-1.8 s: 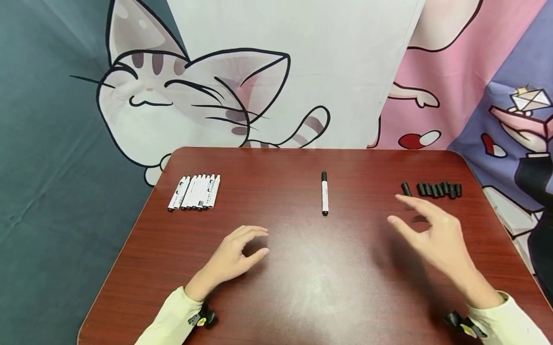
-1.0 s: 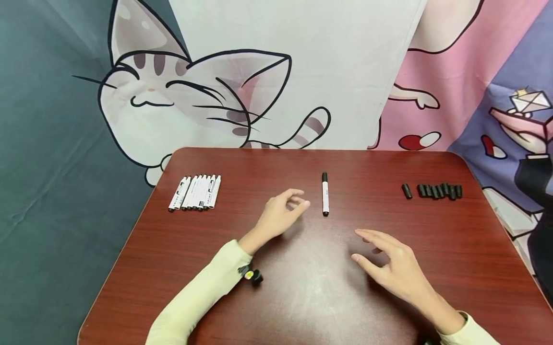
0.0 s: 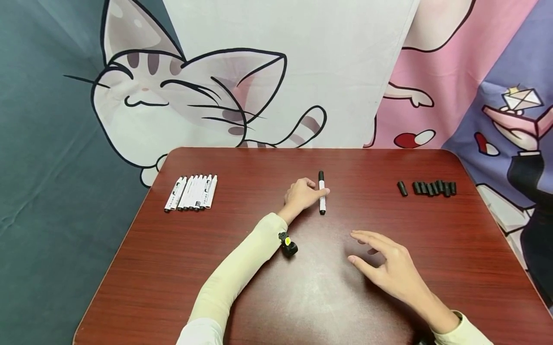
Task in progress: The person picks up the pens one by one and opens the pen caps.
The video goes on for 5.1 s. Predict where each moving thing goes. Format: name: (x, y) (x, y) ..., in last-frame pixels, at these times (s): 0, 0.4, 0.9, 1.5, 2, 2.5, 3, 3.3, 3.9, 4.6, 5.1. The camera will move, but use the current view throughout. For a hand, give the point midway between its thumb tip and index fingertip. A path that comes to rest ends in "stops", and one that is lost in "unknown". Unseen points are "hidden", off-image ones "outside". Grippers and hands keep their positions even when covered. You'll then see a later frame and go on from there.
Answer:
white marker pen body: (322, 198) (322, 198) (321, 198) (306, 207) (291, 216) (283, 234) (287, 243) (291, 244) (295, 245) stops
black pen cap: (321, 175) (322, 176) (331, 174) (322, 181) (311, 199) (309, 226) (315, 238) (319, 242) (323, 245) stops
left hand: (322, 189) (321, 191) (322, 193) (310, 203) (296, 217) (291, 236) (295, 246) (297, 248) (301, 249) (304, 253) (307, 256)
right hand: (351, 249) (352, 249) (355, 246) (356, 247) (353, 248) (350, 248) (344, 242) (329, 245) (317, 253) stops

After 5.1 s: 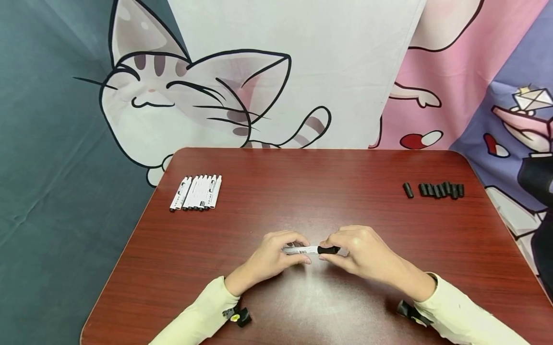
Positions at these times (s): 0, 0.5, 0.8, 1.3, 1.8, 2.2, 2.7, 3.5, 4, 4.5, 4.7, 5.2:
white marker pen body: (300, 250) (300, 250) (301, 251) (300, 251) (302, 250) (302, 249) (303, 249) (303, 249) (304, 248) (298, 239) (300, 233) (276, 217)
black pen cap: (327, 250) (329, 250) (328, 250) (329, 249) (330, 249) (331, 248) (332, 247) (332, 247) (332, 247) (346, 239) (347, 236) (367, 229)
left hand: (310, 257) (311, 256) (311, 257) (311, 256) (312, 255) (311, 254) (312, 255) (311, 255) (311, 254) (305, 245) (306, 239) (279, 220)
right hand: (320, 256) (320, 257) (321, 256) (322, 255) (323, 255) (323, 253) (324, 254) (324, 255) (326, 254) (335, 245) (340, 243) (361, 232)

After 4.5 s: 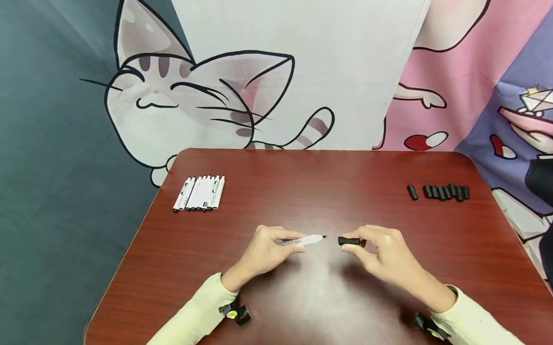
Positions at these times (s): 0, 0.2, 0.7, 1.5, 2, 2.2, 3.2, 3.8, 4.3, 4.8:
white marker pen body: (301, 241) (303, 235) (279, 218) (209, 192) (173, 186) (170, 187) (176, 193) stops
black pen cap: (349, 241) (350, 238) (370, 231) (380, 231) (379, 235) (379, 237) stops
left hand: (308, 246) (309, 241) (282, 221) (209, 189) (173, 179) (168, 179) (174, 188) (175, 189) (173, 187) (170, 178)
right hand: (338, 246) (344, 244) (365, 234) (378, 234) (376, 239) (376, 240) (376, 245) stops

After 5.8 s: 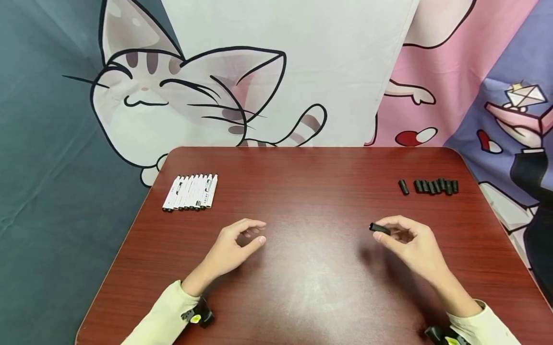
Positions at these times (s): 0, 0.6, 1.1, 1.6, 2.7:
black pen cap: (380, 229) (448, 181) (468, 180) (465, 184) (461, 187)
left hand: (264, 234) (270, 243) (269, 249) (270, 251) (266, 247)
right hand: (377, 230) (449, 182) (469, 182) stops

